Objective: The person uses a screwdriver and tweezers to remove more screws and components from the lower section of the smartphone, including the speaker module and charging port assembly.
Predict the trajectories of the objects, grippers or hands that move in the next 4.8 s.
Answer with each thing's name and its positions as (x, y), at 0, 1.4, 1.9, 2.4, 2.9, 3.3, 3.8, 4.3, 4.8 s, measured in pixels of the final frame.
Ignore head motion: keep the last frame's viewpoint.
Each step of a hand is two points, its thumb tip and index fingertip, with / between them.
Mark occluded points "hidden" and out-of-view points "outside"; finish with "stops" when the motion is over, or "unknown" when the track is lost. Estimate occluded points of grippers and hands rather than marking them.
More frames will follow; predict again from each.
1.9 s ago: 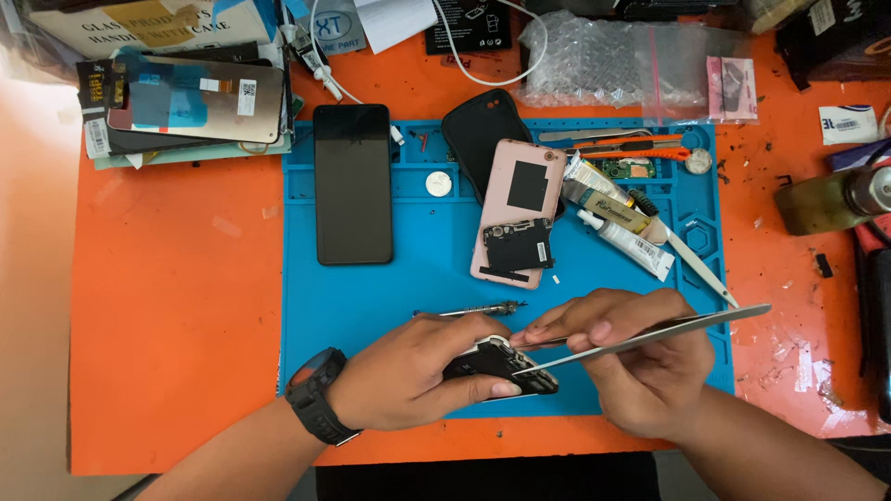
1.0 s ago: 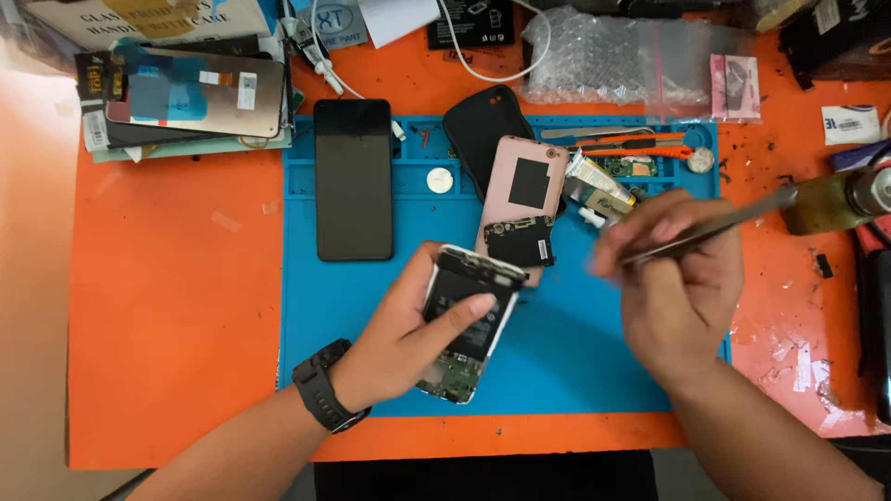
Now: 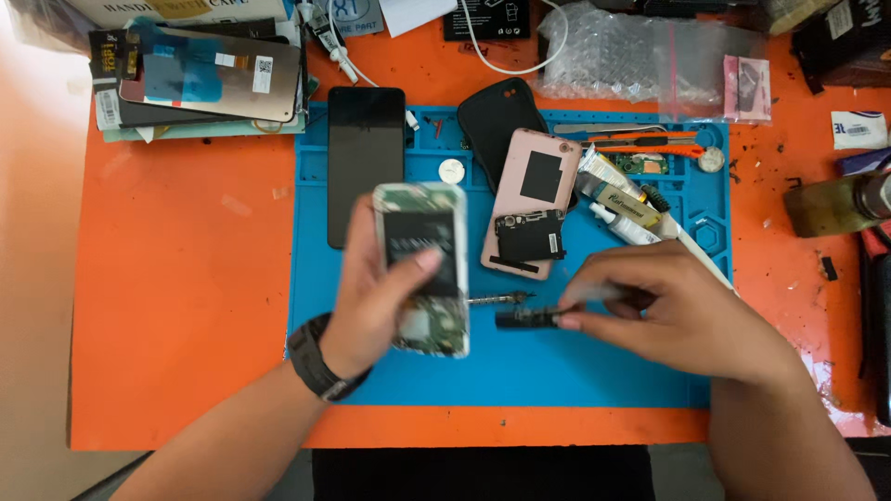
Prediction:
opened white smartphone with exposed battery: (422, 270) (455, 257) (500, 278) (507, 295) (508, 336) (504, 321) (506, 316) (508, 321) (509, 324)
metal tweezers: (599, 295) (547, 330) (636, 255) (651, 273) (619, 279) (604, 299) (581, 290) (575, 281) (565, 279)
left hand: (435, 260)/(421, 206) (461, 281)/(453, 198) (471, 305)/(446, 284) (485, 317)/(462, 286) (506, 337)/(540, 273) (511, 318)/(530, 279) (512, 321)/(518, 276) (514, 329)/(522, 289) (519, 329)/(527, 289)
right hand: (562, 326)/(558, 313) (489, 353)/(473, 321) (599, 243)/(577, 248) (613, 249)/(579, 252) (568, 275)/(548, 265) (550, 283)/(541, 280) (536, 284)/(523, 273) stops

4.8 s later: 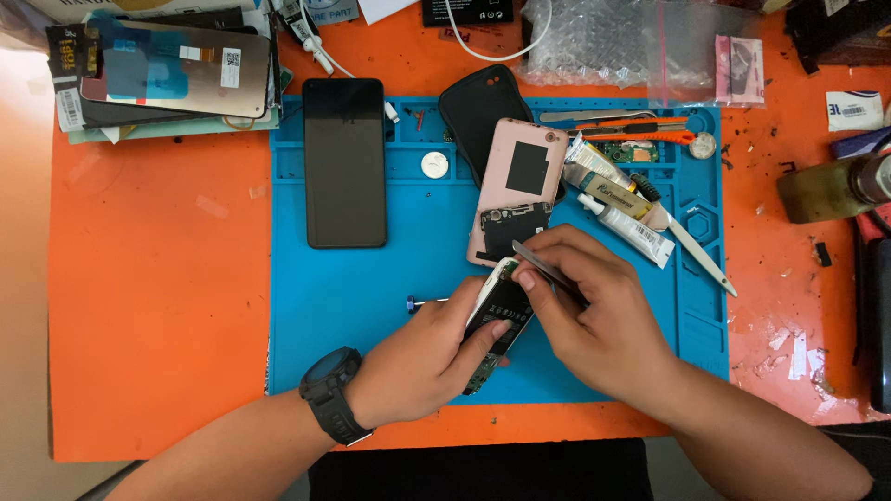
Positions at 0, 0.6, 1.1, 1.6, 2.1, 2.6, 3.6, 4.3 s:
opened white smartphone with exposed battery: (496, 323) (496, 323) (491, 320) (494, 331) (496, 336) (479, 317) (486, 348) (485, 349)
metal tweezers: (553, 276) (544, 276) (538, 335) (554, 376) (561, 383) (640, 405) (587, 340) (587, 342)
left hand: (506, 328)/(515, 286) (506, 330)/(515, 290) (492, 321)/(508, 279) (494, 337)/(507, 298) (492, 344)/(507, 305) (482, 326)/(491, 282) (478, 329)/(501, 319) (479, 336)/(495, 327)
right hand: (522, 274)/(509, 274) (521, 276)/(516, 275) (519, 304)/(497, 278) (523, 331)/(499, 299) (527, 341)/(506, 309) (616, 376)/(569, 301) (530, 333)/(549, 329) (524, 341)/(545, 332)

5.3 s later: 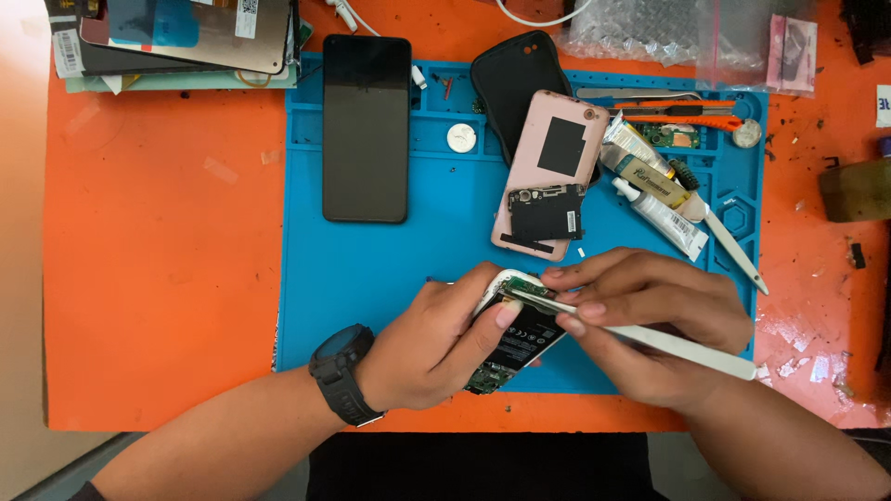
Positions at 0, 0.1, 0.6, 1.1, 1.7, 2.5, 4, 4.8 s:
opened white smartphone with exposed battery: (515, 333) (518, 336) (520, 336) (532, 348) (529, 346) (517, 327) (496, 305) (498, 313)
metal tweezers: (632, 333) (641, 336) (636, 342) (668, 350) (658, 361) (645, 276) (579, 290) (579, 290)
white toothbrush: (718, 230) (718, 230) (718, 230) (718, 230) (718, 230) (718, 230) (770, 218) outside
left hand: (510, 311)/(521, 317) (514, 318)/(520, 321) (511, 321)/(523, 317) (514, 341)/(529, 319) (512, 337)/(527, 318) (517, 296)/(550, 290) (493, 259)/(517, 243) (502, 267)/(523, 249)
right hand: (562, 322)/(581, 314) (566, 325)/(587, 316) (559, 332)/(583, 319) (608, 342)/(631, 331) (579, 348)/(606, 338) (695, 280)/(598, 264) (777, 236)/(779, 231) outside

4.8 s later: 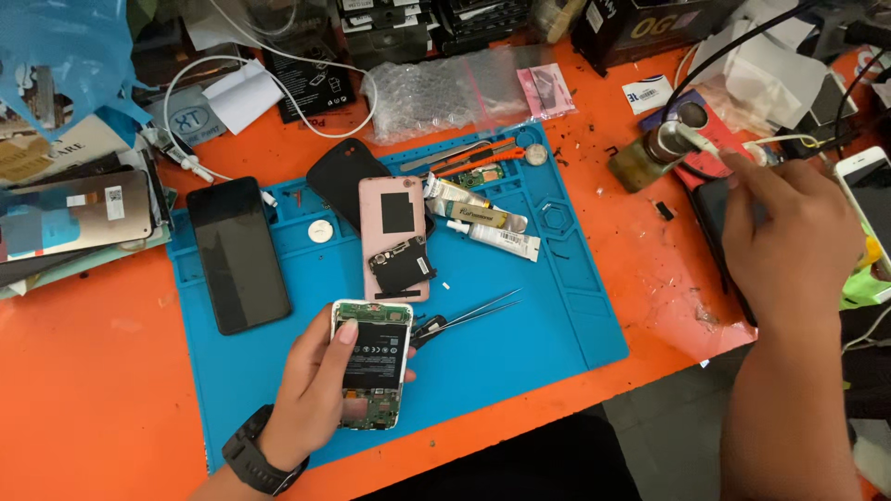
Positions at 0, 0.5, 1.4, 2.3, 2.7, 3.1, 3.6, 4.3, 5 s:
opened white smartphone with exposed battery: (369, 365) (367, 366) (366, 366) (358, 358) (353, 353) (350, 355) (364, 362) (367, 362) (371, 365)
white toothbrush: (732, 166) (725, 164) (719, 167) (568, 220) (420, 300) (431, 292) (422, 302) stops
left hand: (352, 327)/(381, 305) (350, 329)/(379, 311) (347, 331)/(378, 310) (332, 325)/(369, 298) (324, 333)/(358, 296) (325, 332)/(360, 297) (344, 341)/(368, 304) (346, 341)/(374, 312) (354, 344)/(377, 326)
right hand: (746, 176)/(726, 156) (735, 175)/(717, 159) (725, 187)/(713, 163) (570, 224)/(552, 212) (410, 310)/(394, 299) (414, 296)/(413, 294) (408, 312)/(398, 306) (416, 305)/(408, 306) (412, 314)/(407, 300)

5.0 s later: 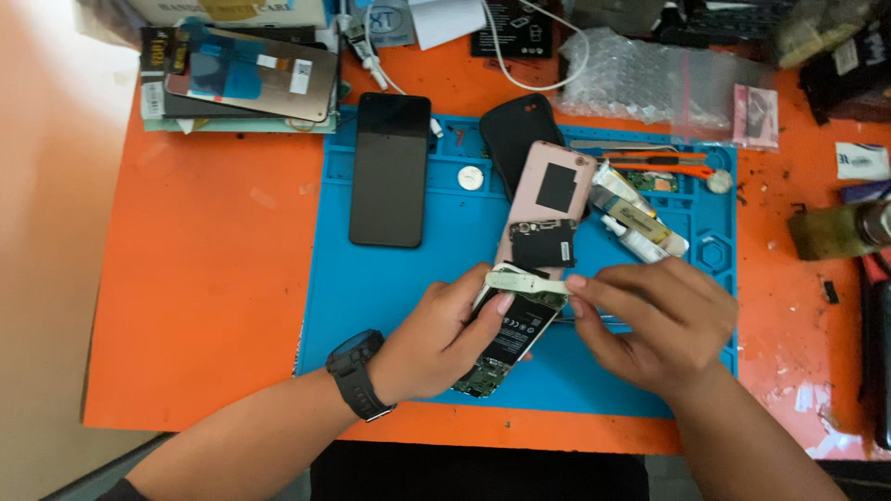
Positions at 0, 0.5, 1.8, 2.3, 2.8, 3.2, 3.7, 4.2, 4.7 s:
opened white smartphone with exposed battery: (511, 330) (504, 330) (515, 343) (517, 346) (518, 348) (518, 348) (522, 333) (524, 342) (525, 344)
white toothbrush: (585, 289) (631, 245) (620, 269) (643, 271) (651, 280) (639, 278) (668, 289) (607, 313) (607, 316)
left hand: (508, 304)/(522, 293) (509, 297)/(527, 294) (514, 301)/(537, 308) (525, 316)/(540, 328) (527, 312)/(540, 323) (527, 323)/(534, 328) (510, 319)/(533, 285) (517, 330)/(532, 300) (516, 330)/(531, 305)
right hand: (572, 296)/(576, 281) (642, 258)/(670, 242) (599, 267)/(615, 259) (623, 269)/(640, 262) (630, 276)/(650, 271) (614, 278)/(635, 273) (634, 297)/(623, 273) (557, 326)/(558, 305) (556, 328)/(557, 308)

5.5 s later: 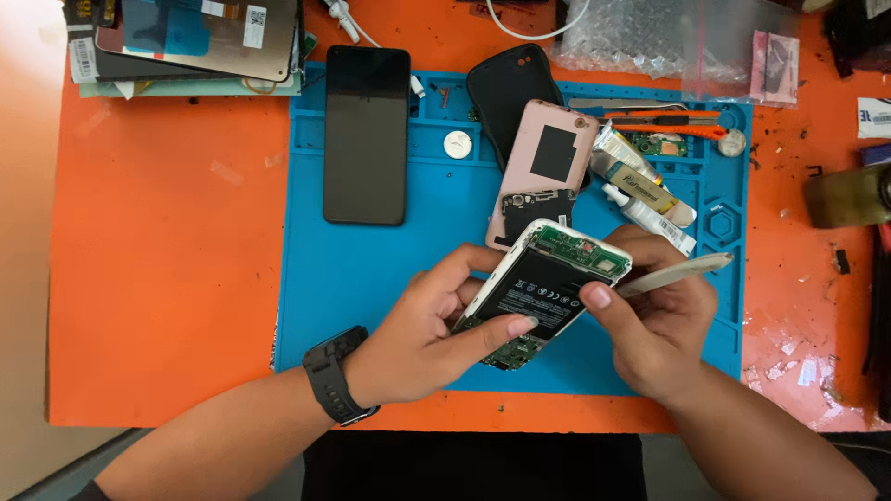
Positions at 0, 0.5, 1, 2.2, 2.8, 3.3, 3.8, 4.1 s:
opened white smartphone with exposed battery: (540, 294) (541, 301) (534, 306) (511, 273) (514, 281) (514, 280) (520, 301) (512, 254)
white toothbrush: (654, 281) (652, 287) (704, 273) (693, 221) (677, 228) (772, 244) (628, 249) (642, 244)
left hand: (519, 325)/(523, 272) (520, 332)/(520, 288) (521, 331)/(525, 286) (511, 288)/(498, 256) (514, 295)/(507, 262) (513, 297)/(510, 261) (518, 308)/(527, 269) (438, 231)/(457, 191)
right hand: (593, 283)/(601, 272) (589, 296)/(598, 276) (670, 268)/(667, 242) (742, 215)/(778, 210) (726, 221)/(757, 214) (832, 237)/(828, 206) (580, 249)/(567, 239) (604, 231)/(586, 215)

